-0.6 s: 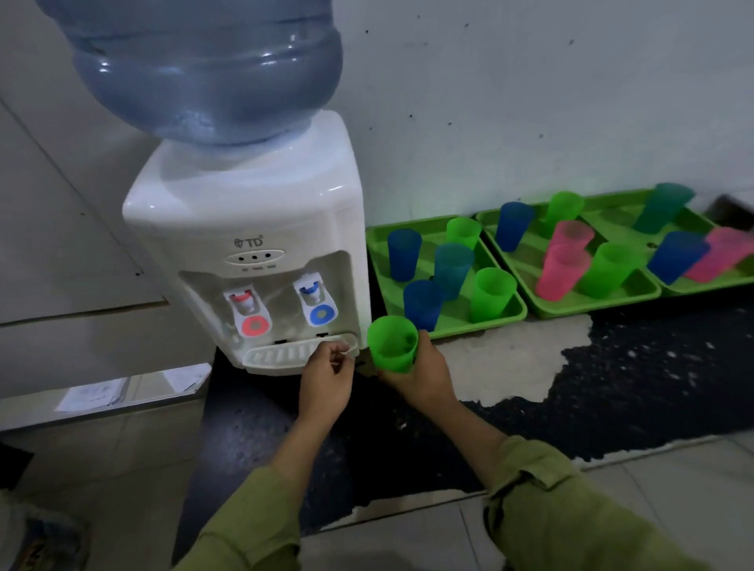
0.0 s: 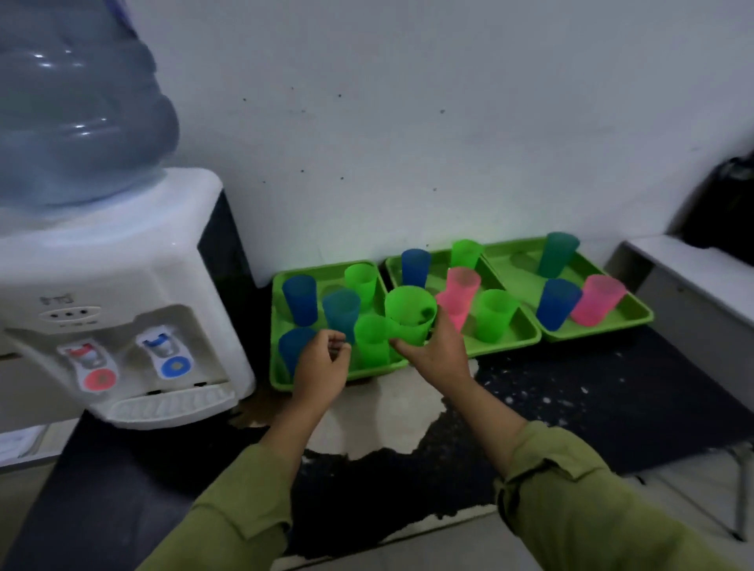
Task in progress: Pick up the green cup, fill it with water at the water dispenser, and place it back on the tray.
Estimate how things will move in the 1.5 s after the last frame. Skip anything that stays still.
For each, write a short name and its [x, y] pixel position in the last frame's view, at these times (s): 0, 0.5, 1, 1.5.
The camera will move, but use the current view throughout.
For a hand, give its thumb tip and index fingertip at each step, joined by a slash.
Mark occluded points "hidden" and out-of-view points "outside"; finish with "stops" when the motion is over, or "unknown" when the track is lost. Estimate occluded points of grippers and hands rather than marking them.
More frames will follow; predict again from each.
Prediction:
green plastic cup: [410, 314] [537, 251] [564, 226] [527, 251]
left hand: [345, 345]/[342, 339] [477, 284]/[472, 281] [529, 255]/[519, 250] [516, 286]/[501, 272]
right hand: [391, 342]/[420, 310] [521, 275]/[549, 257] [553, 243]/[574, 226] [527, 265]/[532, 246]

